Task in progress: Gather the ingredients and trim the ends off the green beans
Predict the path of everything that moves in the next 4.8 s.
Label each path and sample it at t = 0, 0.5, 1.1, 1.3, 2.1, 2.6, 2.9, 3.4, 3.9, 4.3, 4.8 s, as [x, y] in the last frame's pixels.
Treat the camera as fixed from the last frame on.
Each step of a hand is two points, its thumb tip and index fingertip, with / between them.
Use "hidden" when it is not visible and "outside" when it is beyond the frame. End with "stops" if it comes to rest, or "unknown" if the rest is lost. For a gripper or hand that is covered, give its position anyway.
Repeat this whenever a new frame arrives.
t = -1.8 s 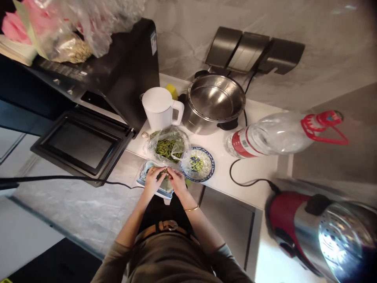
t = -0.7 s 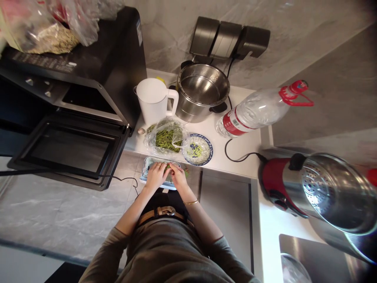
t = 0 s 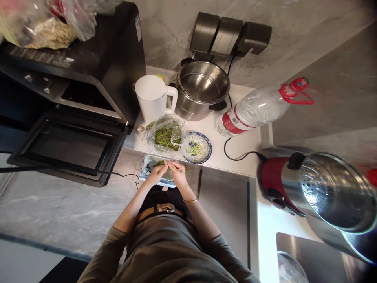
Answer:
green bean pod: [167, 164] [162, 165] [164, 166] [163, 167] [164, 166] [163, 166] [163, 166] [163, 167] [160, 172] hidden hidden
left hand: [168, 165]/[164, 174] [160, 165]/[161, 170] [162, 167]/[163, 170] [162, 167]/[163, 170] [162, 168]/[163, 170] [161, 166]/[163, 172] [161, 163]/[161, 173] [161, 167]/[161, 171] [161, 170]/[156, 172] [161, 143]/[163, 144] [162, 143]/[162, 142]
right hand: [168, 162]/[166, 163] [166, 165]/[163, 166] [164, 167]/[163, 166] [164, 168]/[163, 166] [165, 168]/[164, 165] [163, 168]/[163, 166] [164, 168]/[164, 166] [163, 168]/[162, 168] [175, 164]/[175, 168] [177, 161]/[177, 163] [176, 160]/[173, 161]

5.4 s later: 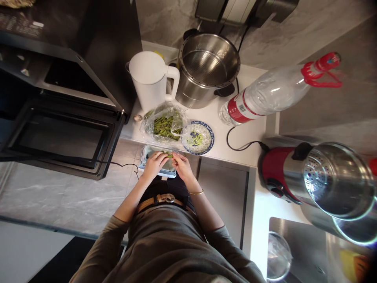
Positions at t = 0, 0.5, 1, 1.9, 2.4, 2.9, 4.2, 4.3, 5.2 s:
green bean pod: [169, 156] [168, 158] [170, 158] [168, 158] [163, 159] [162, 159] [164, 164] [164, 164] [160, 164]
left hand: [168, 158]/[169, 157] [168, 160]/[167, 163] [169, 160]/[172, 163] [169, 160]/[165, 166] [162, 159]/[166, 163] [159, 157]/[160, 162] [162, 165]/[167, 163] [162, 165]/[166, 164] [160, 163]/[162, 162]
right hand: [173, 153]/[172, 155] [169, 154]/[167, 160] [173, 156]/[168, 159] [171, 154]/[168, 161] [167, 157]/[162, 160] [165, 159]/[164, 163] stops

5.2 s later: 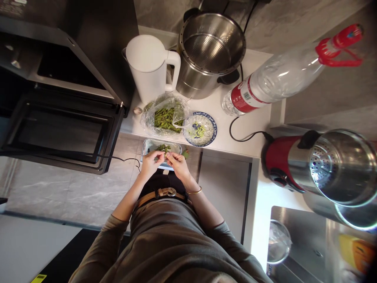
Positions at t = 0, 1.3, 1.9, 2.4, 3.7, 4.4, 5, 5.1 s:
green bean pod: hidden hidden [174, 133] [166, 153] [175, 148] stops
handful of shelled green beans: hidden [187, 147] [184, 150] hidden [179, 154] hidden hidden hidden
left hand: [162, 156]/[164, 155] [164, 139]/[167, 136] [172, 133]/[175, 131] [169, 153]/[170, 155] [173, 148]/[172, 147] [174, 150]/[175, 156] [173, 145]/[172, 158] [173, 145]/[171, 158]
right hand: [167, 153]/[166, 158] [190, 139]/[190, 142] [182, 142]/[179, 141] [175, 148]/[176, 148] [180, 142]/[180, 154] [181, 144]/[178, 153] unknown

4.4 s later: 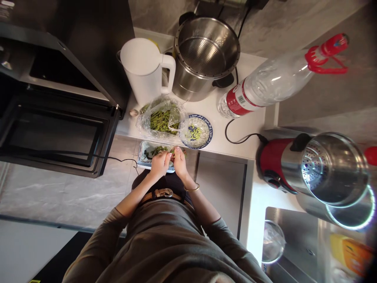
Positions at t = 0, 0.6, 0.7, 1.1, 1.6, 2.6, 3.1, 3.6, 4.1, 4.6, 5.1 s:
green bean pod: [172, 153] [171, 152] [171, 152] [169, 152] [167, 154] [164, 155] [163, 155] [163, 153] [164, 157] [162, 152] [162, 151]
left hand: [170, 153]/[170, 159] [168, 148]/[168, 161] [168, 149]/[167, 161] [167, 150]/[166, 158] [165, 155]/[164, 156] [163, 156]/[163, 162] [162, 154]/[162, 161] [162, 155]/[163, 150] [163, 159]/[166, 156] [160, 152]/[163, 151] [158, 151]/[166, 149]

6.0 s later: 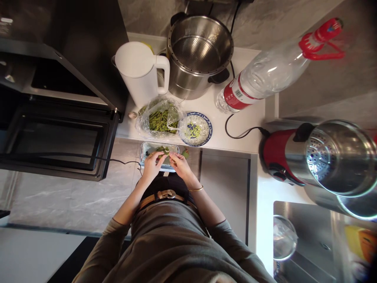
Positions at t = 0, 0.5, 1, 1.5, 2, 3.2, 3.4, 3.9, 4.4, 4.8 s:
green bean pod: hidden hidden hidden hidden hidden [166, 147] [167, 148] [169, 161] [168, 153] [166, 154]
handful of shelled green beans: hidden hidden [169, 159] [197, 133] [194, 132] hidden hidden hidden hidden hidden
left hand: [165, 155]/[165, 155] [165, 154]/[165, 157] [161, 154]/[162, 153] [162, 153]/[164, 149] [161, 131]/[163, 131] [163, 148]/[165, 149] [164, 149]/[166, 149] [156, 147]/[158, 148] [165, 155]/[168, 152] [164, 156]/[166, 153]
right hand: [168, 154]/[169, 156] [167, 155]/[168, 155] [167, 152]/[167, 152] [207, 131]/[200, 128] [185, 139]/[179, 138] [169, 147]/[170, 145] [170, 148]/[170, 147] [170, 160]/[167, 157] [170, 153]/[171, 151] [167, 154]/[167, 153]

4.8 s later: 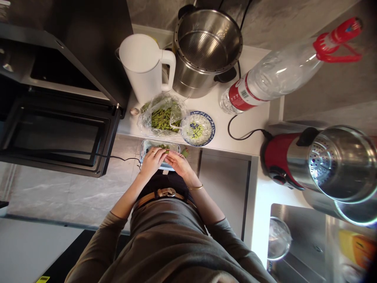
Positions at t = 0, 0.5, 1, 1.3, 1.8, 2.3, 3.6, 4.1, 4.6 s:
left hand: [166, 155]/[167, 152] [167, 155]/[166, 159] [166, 150]/[164, 160] [169, 152]/[164, 160] [166, 150]/[164, 161] [166, 152]/[162, 160] [165, 130]/[167, 129] [171, 151]/[170, 152] [172, 151]/[170, 154]
right hand: [169, 153]/[169, 152] [169, 151]/[168, 152] [168, 149]/[168, 152] [168, 149]/[168, 153] [169, 151]/[169, 158] [167, 151]/[167, 153] [179, 145]/[177, 144] [172, 144]/[172, 148] [174, 145]/[172, 151]

